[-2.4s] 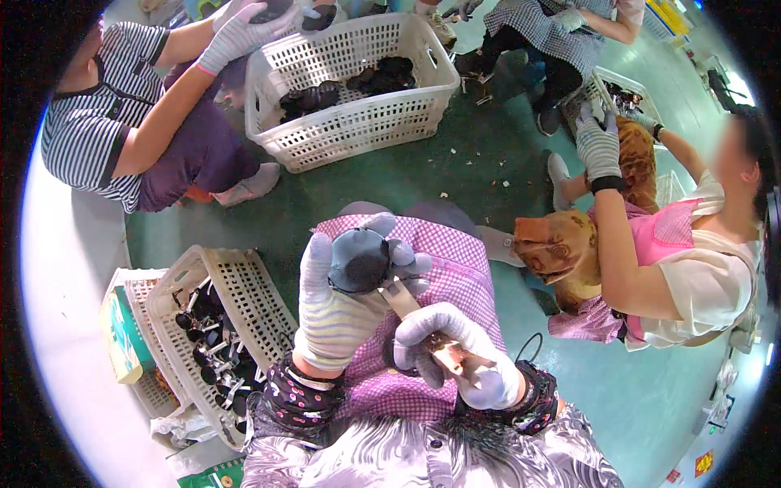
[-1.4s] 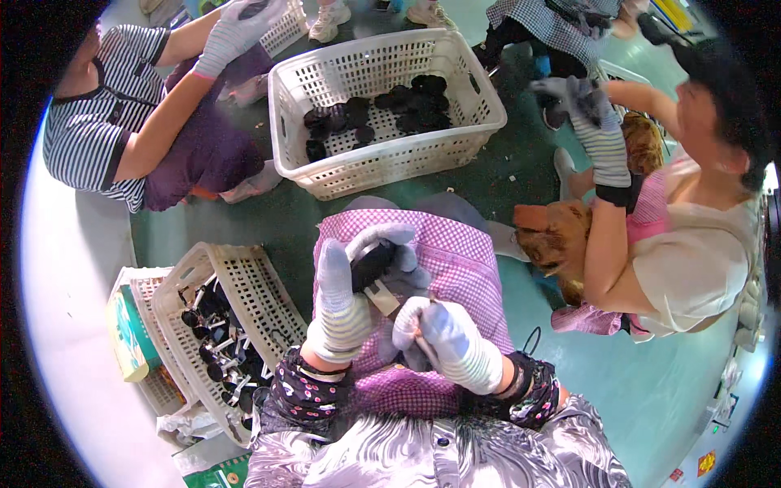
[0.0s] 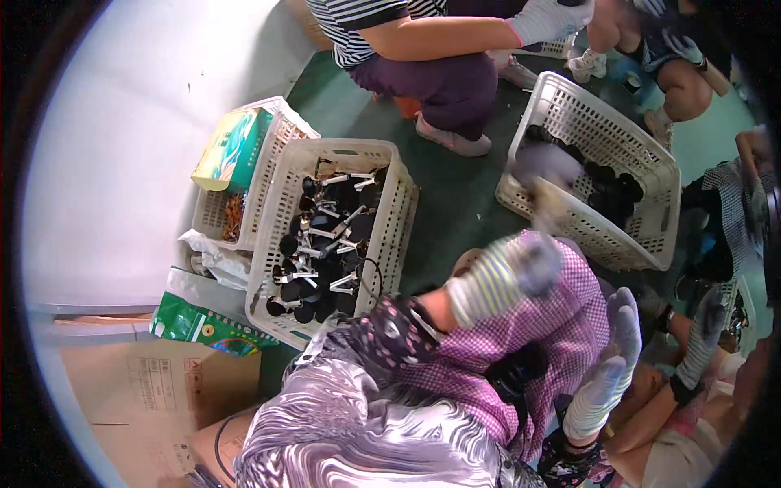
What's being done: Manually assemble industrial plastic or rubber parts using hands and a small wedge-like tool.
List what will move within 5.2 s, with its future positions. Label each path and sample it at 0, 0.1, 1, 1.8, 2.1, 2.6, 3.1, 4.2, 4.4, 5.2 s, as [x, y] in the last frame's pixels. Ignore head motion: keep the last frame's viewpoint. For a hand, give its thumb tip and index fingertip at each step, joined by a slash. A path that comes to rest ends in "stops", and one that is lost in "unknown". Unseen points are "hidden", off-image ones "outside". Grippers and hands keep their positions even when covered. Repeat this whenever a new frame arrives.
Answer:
dark round lens: [545, 165] [455, 113] hidden hidden hidden hidden hidden hidden hidden hidden
metal spring clip: [545, 213] [469, 159] hidden hidden hidden hidden hidden hidden hidden hidden
metal spring clip: hidden hidden hidden hidden hidden hidden [575, 312] [632, 326] [636, 334] [617, 329]
left hand: [550, 272]/[561, 267] [504, 205]/[512, 211] [370, 185]/[377, 176] [492, 364]/[513, 358] [502, 357]/[519, 362] [497, 357]/[515, 367] [500, 354]/[523, 364] [495, 375]/[508, 378] [496, 376]/[503, 379] [490, 374]/[499, 379]
right hand: [626, 363]/[625, 313] [635, 364]/[633, 309] [611, 342]/[610, 314] [577, 311]/[577, 309] [555, 323]/[559, 313] [561, 319]/[561, 316] [567, 315]/[574, 313] [619, 334]/[621, 324] [622, 346]/[622, 337] [601, 346]/[606, 331]

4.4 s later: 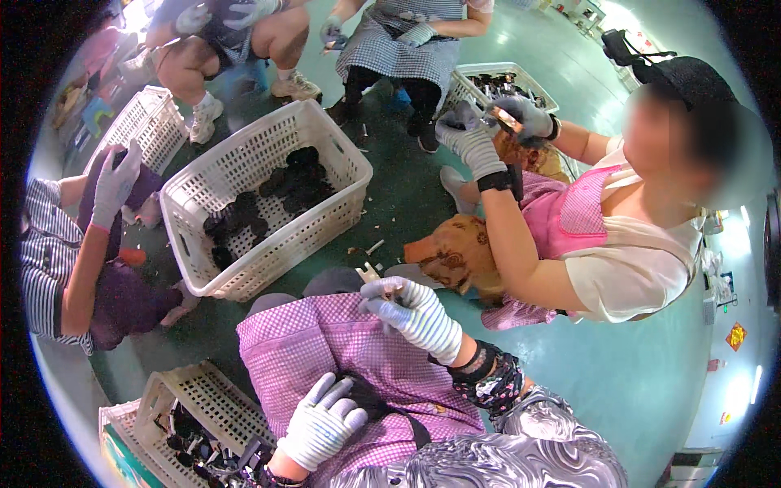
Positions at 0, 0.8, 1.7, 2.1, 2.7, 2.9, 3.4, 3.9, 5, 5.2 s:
dark round lens: hidden hidden hidden hidden [274, 366] [273, 368] [279, 371] [300, 378] [297, 291] [141, 397]
metal spring clip: [376, 281] [353, 308] [326, 329] [339, 323] [350, 378] [339, 397] [322, 400] [317, 389] [314, 334] [164, 397]
left hand: [357, 422]/[364, 416] [354, 425]/[364, 419] [321, 363]/[314, 340] [351, 376]/[329, 327] [228, 350]/[281, 332] [226, 355]/[280, 332] [228, 354]/[294, 338] [267, 367]/[323, 356] [317, 366]/[315, 350] [185, 385]/[194, 372]
right hand: [378, 304]/[370, 298] [360, 333]/[348, 321] [323, 371]/[314, 349] [330, 358]/[322, 339] [385, 398]/[354, 393] [371, 423]/[352, 418] [352, 413]/[340, 423] [325, 378]/[356, 424] [340, 365]/[312, 324] [349, 340]/[321, 299]

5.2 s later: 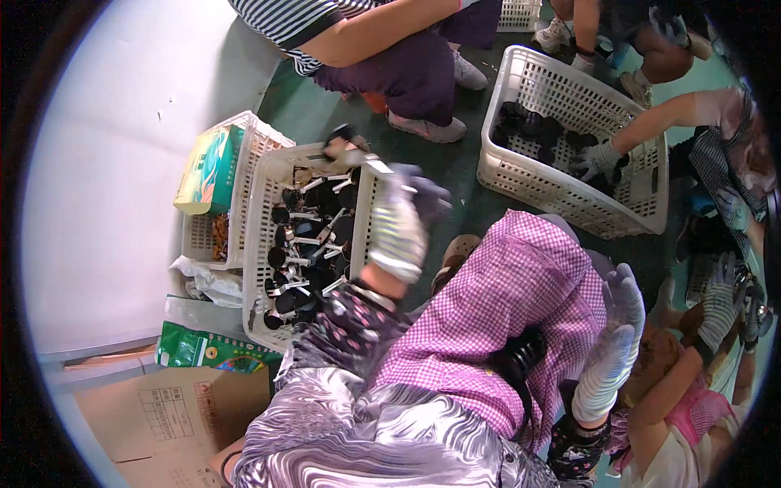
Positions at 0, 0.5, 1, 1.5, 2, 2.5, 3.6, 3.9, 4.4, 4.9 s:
dark round lens: [338, 134] [261, 190] hidden hidden hidden hidden hidden hidden hidden hidden
metal spring clip: [362, 159] [279, 192] hidden hidden hidden hidden hidden hidden hidden hidden
metal spring clip: [596, 265] [596, 265] [596, 265] [596, 265] [596, 265] hidden hidden [587, 260] [593, 268] [641, 304]
left hand: [400, 175]/[419, 177] [295, 181]/[310, 187] [377, 159]/[370, 141] [502, 364]/[521, 368] [497, 361]/[524, 373] [508, 366]/[532, 371] [504, 366]/[532, 372] [506, 365]/[532, 373] [523, 361]/[535, 362] [490, 358]/[510, 370]
right hand: [632, 330]/[628, 278] [636, 316]/[616, 282] [644, 290]/[632, 262] [599, 273]/[597, 265] [572, 278]/[574, 273] [573, 278]/[569, 278] [562, 291]/[561, 287] [571, 272]/[572, 271] [585, 272]/[588, 270] [605, 313]/[610, 296]

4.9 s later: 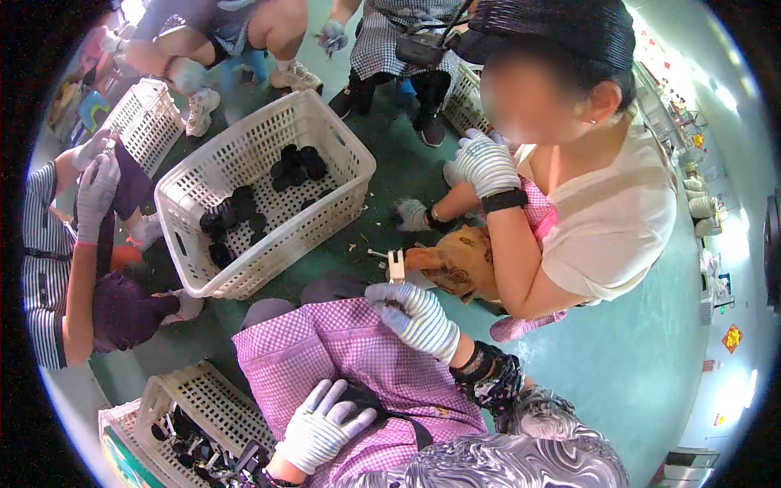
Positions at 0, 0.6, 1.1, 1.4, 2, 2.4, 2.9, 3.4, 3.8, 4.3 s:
dark round lens: hidden hidden [329, 410] [335, 422] [289, 391] [293, 399] [311, 398] [315, 394] [351, 334] [159, 442]
metal spring clip: [395, 276] [380, 323] [357, 376] [352, 393] [345, 423] [326, 434] [328, 413] [326, 408] [370, 371] [172, 439]
left hand: [356, 425]/[378, 415] [358, 430]/[366, 417] [323, 415]/[314, 403] [313, 420]/[326, 368] [242, 381]/[294, 350] [247, 383]/[303, 357] [275, 390]/[329, 369] [305, 390]/[329, 367] [369, 401]/[358, 367] [179, 412]/[189, 410]
right hand: [384, 309]/[374, 293] [374, 360]/[361, 345] [361, 418]/[349, 398] [360, 414]/[347, 409] [387, 437]/[364, 429] [367, 443]/[354, 444] [343, 402]/[355, 432] [342, 403]/[337, 418] [352, 363]/[329, 346] [362, 340]/[340, 319]

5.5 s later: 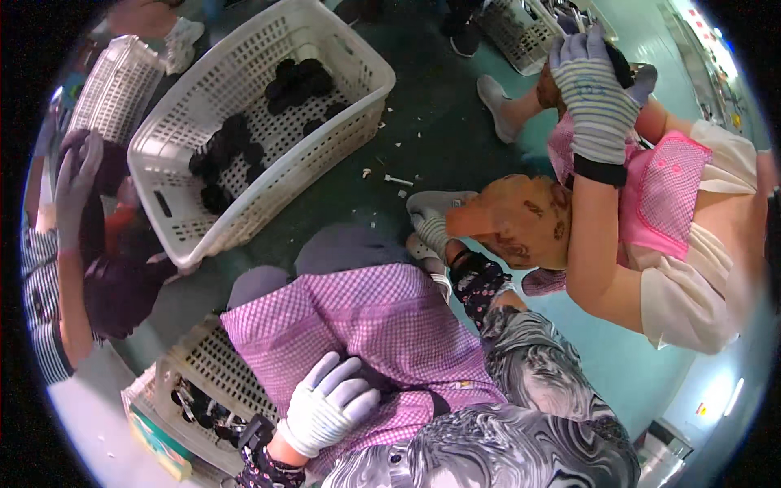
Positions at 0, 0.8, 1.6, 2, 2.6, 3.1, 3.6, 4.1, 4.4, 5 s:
dark round lens: hidden hidden hidden hidden hidden [312, 391] [266, 385] [282, 382] [289, 383] [297, 381]
metal spring clip: [398, 181] hidden [376, 189] [402, 224] [352, 341] [356, 362] [338, 418] [324, 393] [317, 391] [317, 387]
left hand: [366, 408]/[380, 395] [355, 414]/[367, 399] [377, 396]/[373, 384] [377, 395]/[379, 384] [343, 396]/[319, 390] [339, 404]/[305, 363] [213, 387]/[267, 336] [233, 388]/[295, 335] [239, 386]/[302, 343] [274, 386]/[307, 345]
right hand: [415, 217]/[416, 208] [383, 202]/[378, 200] [371, 205]/[366, 197] [394, 260]/[386, 240] [355, 371]/[342, 352] [370, 396]/[348, 373] [372, 453]/[357, 439] [343, 409]/[356, 417] [326, 401]/[354, 414] [327, 395]/[350, 413]

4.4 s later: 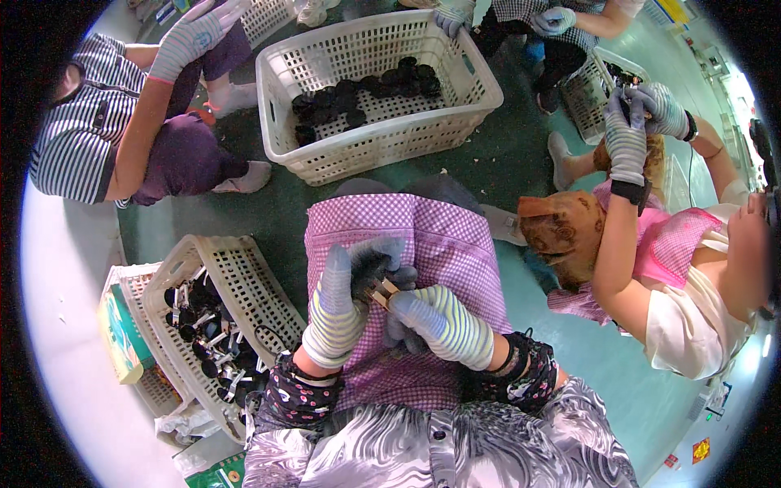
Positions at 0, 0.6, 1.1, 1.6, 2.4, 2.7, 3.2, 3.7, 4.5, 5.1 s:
dark round lens: [371, 271] [380, 271] [467, 233] [165, 297] [202, 369] [230, 383] hidden hidden hidden hidden
metal spring clip: [387, 293] [387, 291] [464, 285] [187, 294] [224, 367] [243, 376] hidden hidden hidden hidden
left hand: [329, 249]/[394, 245] [367, 260]/[397, 250] [435, 313]/[448, 277] [203, 278]/[217, 270] [225, 354]/[228, 358] [236, 365]/[243, 368] [208, 328]/[210, 322] [346, 245]/[349, 280] [372, 221]/[375, 262] [373, 219]/[378, 259]
right hand: [404, 294]/[402, 334] [404, 291]/[398, 332] [459, 272]/[439, 250] [469, 248]/[442, 219] [436, 248]/[401, 229] [443, 247]/[410, 231] [473, 243]/[452, 230] [466, 242]/[453, 272] [454, 229]/[438, 256] [451, 230]/[435, 252]

